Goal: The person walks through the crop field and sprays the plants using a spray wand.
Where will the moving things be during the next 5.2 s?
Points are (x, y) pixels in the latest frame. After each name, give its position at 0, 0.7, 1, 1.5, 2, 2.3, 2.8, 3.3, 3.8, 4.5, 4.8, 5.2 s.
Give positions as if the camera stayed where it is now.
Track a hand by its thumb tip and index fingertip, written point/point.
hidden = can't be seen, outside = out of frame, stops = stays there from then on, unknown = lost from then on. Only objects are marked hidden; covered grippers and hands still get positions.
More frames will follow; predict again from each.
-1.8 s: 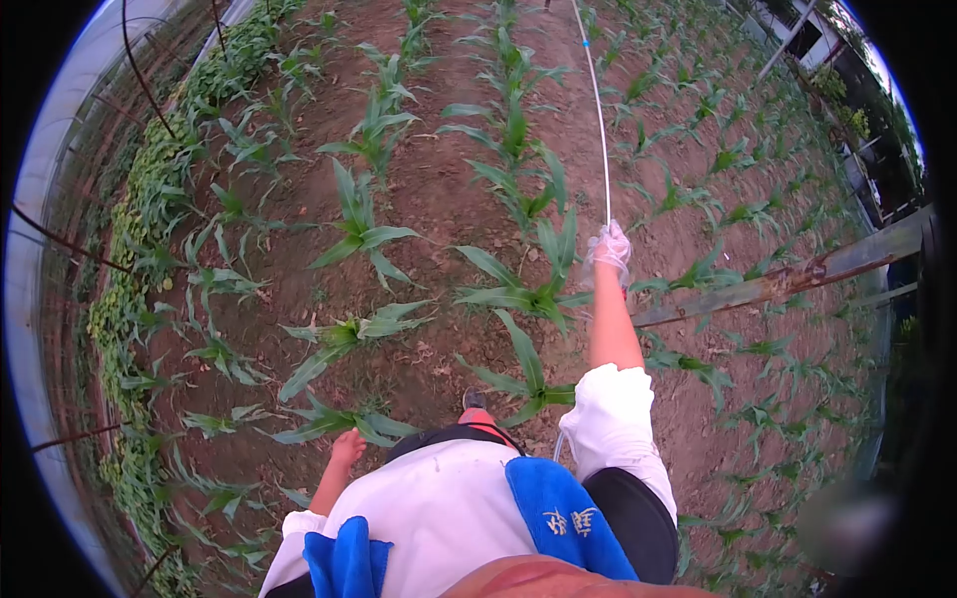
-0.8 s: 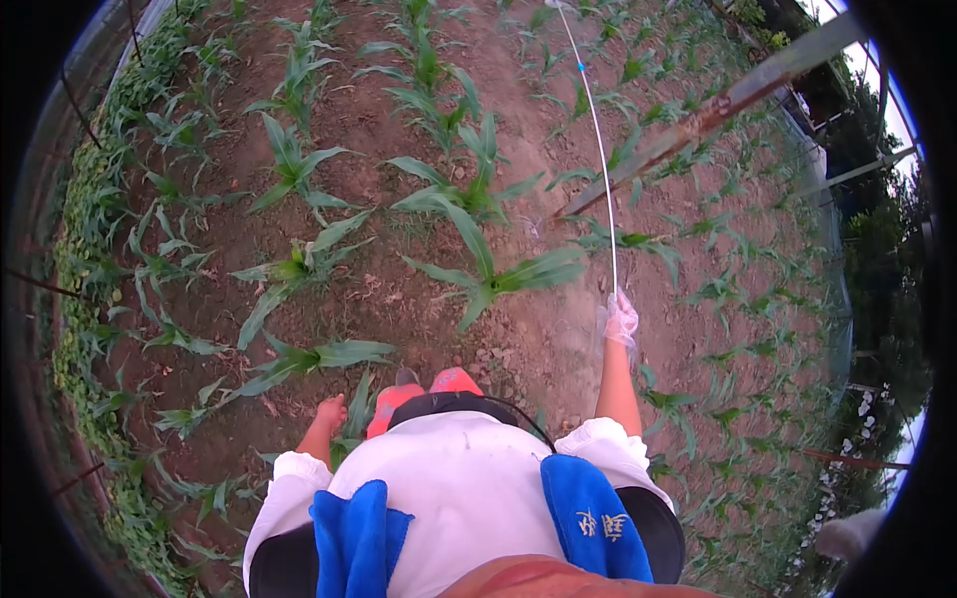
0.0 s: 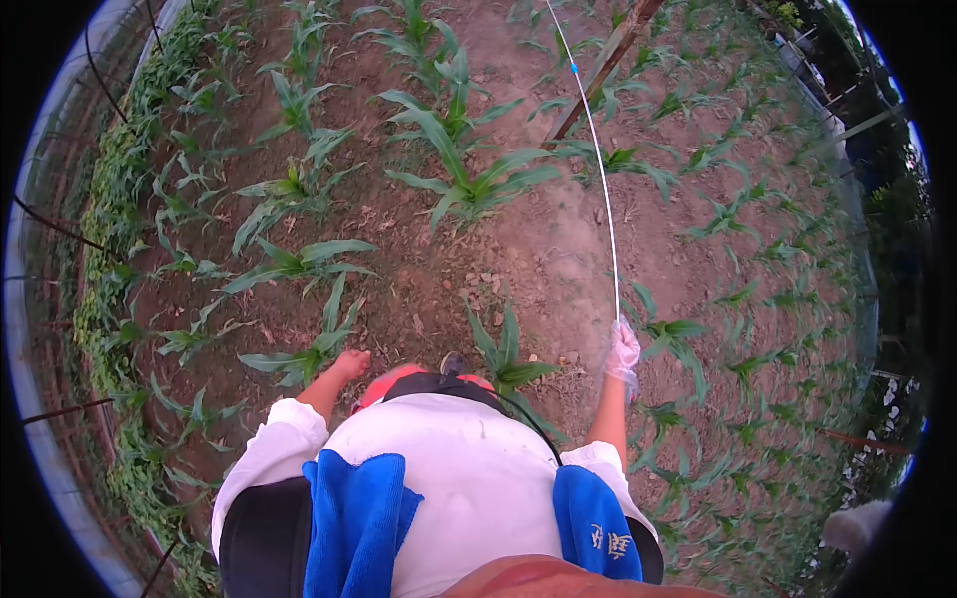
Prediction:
white spray wand with blue connector: (600, 157) (597, 231) (611, 301) (633, 438) (677, 476) (674, 479) (645, 518) (598, 557) (573, 567) (427, 525) (420, 539) (478, 579)
left hand: (368, 351)/(367, 363) (350, 440)/(349, 439) (356, 455)/(358, 459) (424, 508)/(420, 511) (429, 523)/(424, 524) (412, 529)/(409, 528) (412, 557)/(408, 553) (446, 597)/(441, 596) outside outside (395, 582)/(400, 583) outside
right hand: (616, 326)/(622, 319) (595, 400)/(606, 390) (604, 461)/(613, 452) (626, 563)/(630, 557) (624, 580)/(627, 575) (620, 579)/(621, 575) outside/(616, 597) outside (586, 597)/(588, 593) (517, 555)/(521, 545) (514, 571)/(518, 563) outside/(561, 595)

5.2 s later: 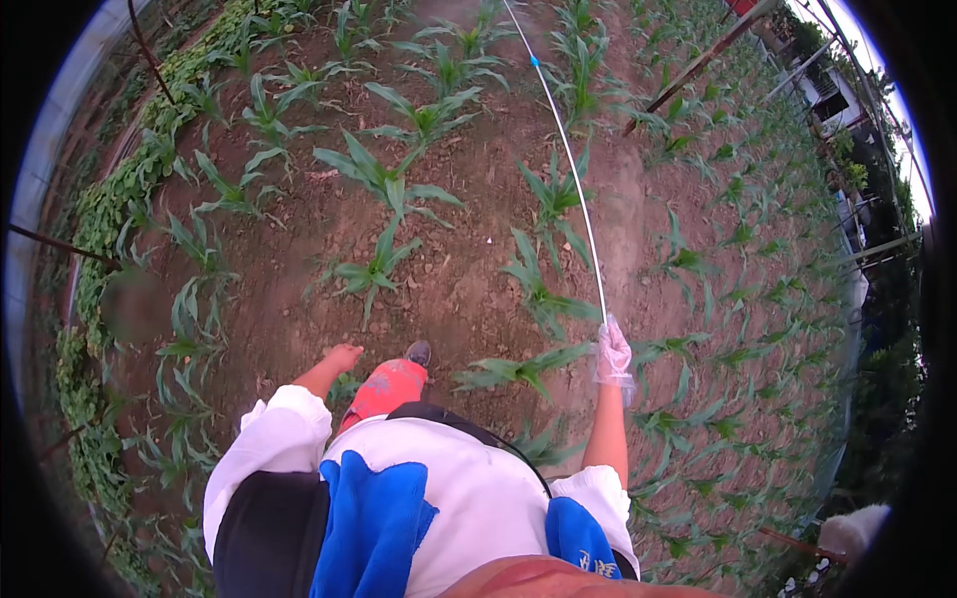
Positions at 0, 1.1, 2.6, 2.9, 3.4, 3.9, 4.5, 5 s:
white spray wand with blue connector: (570, 152) (536, 340) (466, 584) outside outside outside outside outside
left hand: (360, 350)/(355, 360) (348, 482)/(350, 487) (337, 587)/(334, 589) (338, 588)/(335, 588) outside/(307, 597) outside/(319, 597) outside outside
right hand: (604, 329)/(608, 319) (551, 496)/(557, 487) outside outside outside outside outside outside

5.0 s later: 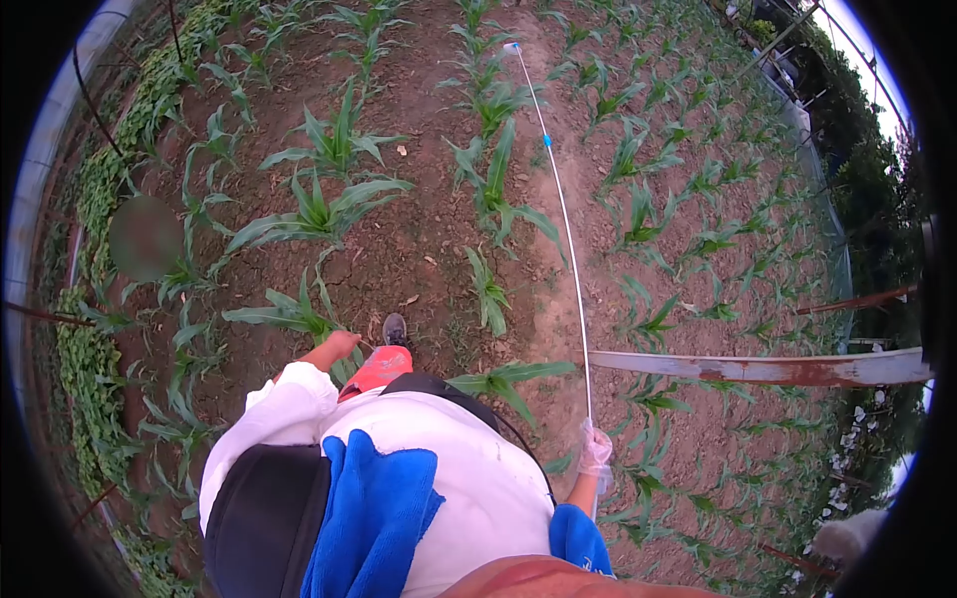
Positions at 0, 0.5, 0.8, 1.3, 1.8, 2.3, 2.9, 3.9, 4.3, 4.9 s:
white spray wand with blue connector: (570, 239) (526, 143) (510, 89) (516, 44) (561, 13) (587, 79) (615, 140) (658, 302) (655, 362) (647, 479)
left hand: (359, 339)/(355, 344) (320, 344)/(320, 353) (306, 283)/(308, 292) (321, 260)/(322, 270) (326, 232)/(328, 240) (319, 255)/(320, 264) (350, 282)/(348, 290) (369, 426)/(369, 432) (342, 483)/(338, 486) (384, 544)/(382, 546)
right hand: (589, 424)/(586, 436) (557, 301)/(556, 311) (549, 225)/(548, 235) (543, 141)/(542, 150) (564, 85)/(560, 95) (590, 187)/(588, 193) (600, 277)/(596, 281) (606, 462)/(604, 463) (603, 503)/(601, 502) (599, 577)/(601, 573)

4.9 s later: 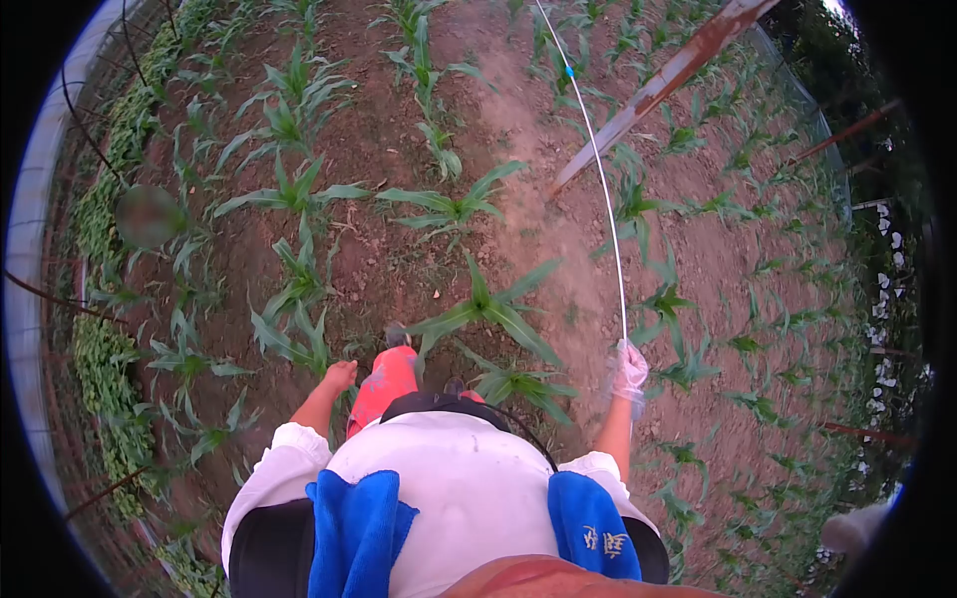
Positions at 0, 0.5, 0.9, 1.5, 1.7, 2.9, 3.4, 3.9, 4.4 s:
white spray wand with blue connector: (600, 161) (625, 231) (621, 298) (664, 441) (665, 470) (600, 525) (592, 527) (564, 476) (533, 421)
left hand: (355, 358)/(354, 366) (356, 408)/(354, 411) (355, 449)/(356, 456) (425, 506)/(423, 509) (441, 525)/(436, 527) (448, 577)/(445, 579) (435, 597)/outside (417, 585)/(419, 587) (394, 544)/(397, 546)
right hand: (621, 339)/(622, 336) (627, 424)/(630, 420) (619, 467)/(622, 462) (642, 560)/(647, 553) (639, 577)/(644, 571) outside (612, 585)/(611, 587) (603, 558)/(603, 557) (588, 526)/(589, 522)

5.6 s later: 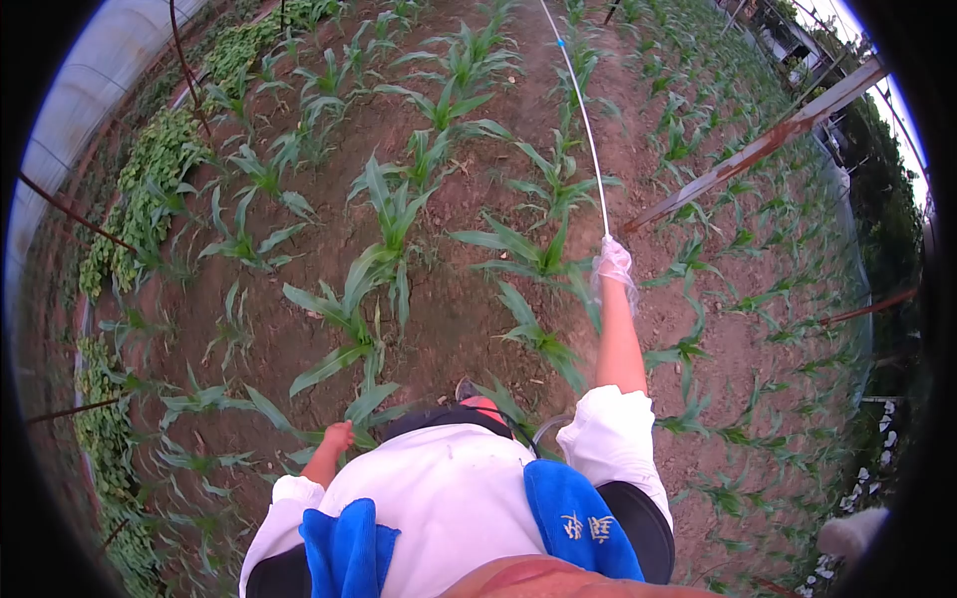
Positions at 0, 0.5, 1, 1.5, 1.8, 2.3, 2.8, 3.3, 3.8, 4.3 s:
white spray wand with blue connector: (582, 108) (541, 188) (555, 305) (548, 423) (523, 463) (478, 532) (474, 594) outside outside outside
left hand: (350, 422)/(352, 427) (348, 443)/(349, 449) (364, 470)/(363, 479) (376, 525)/(372, 528) (356, 552)/(354, 555) (328, 588)/(329, 586) outside outside outside outside
right hand: (607, 240)/(602, 244) (585, 362)/(588, 357) (584, 488)/(585, 482) (566, 560)/(568, 555) (542, 589)/(544, 583) outside outside outside outside outside

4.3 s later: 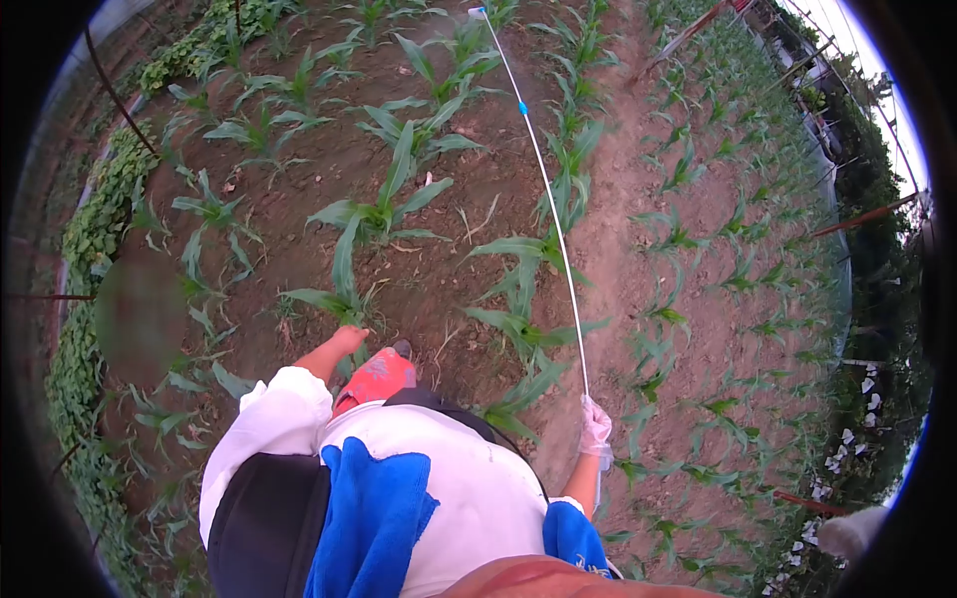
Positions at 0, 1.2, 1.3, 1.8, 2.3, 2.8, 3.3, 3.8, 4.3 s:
white spray wand with blue connector: (552, 203) (498, 392) (502, 414) (546, 517) (557, 532) (561, 504) (573, 391) (609, 255) (672, 194)
left hand: (365, 334)/(359, 342) (336, 459)/(334, 460) (338, 463)/(334, 463) (371, 513)/(365, 508) (362, 531)/(356, 531) (317, 526)/(312, 525) (329, 464)/(328, 465) (308, 460)/(304, 460) (311, 447)/(309, 447)
right hand: (586, 404)/(587, 400) (521, 578)/(521, 581) (515, 586)/(516, 588) outside outside (517, 587)/(515, 586) (534, 525)/(533, 523) (576, 404)/(584, 397) (625, 311)/(624, 308)

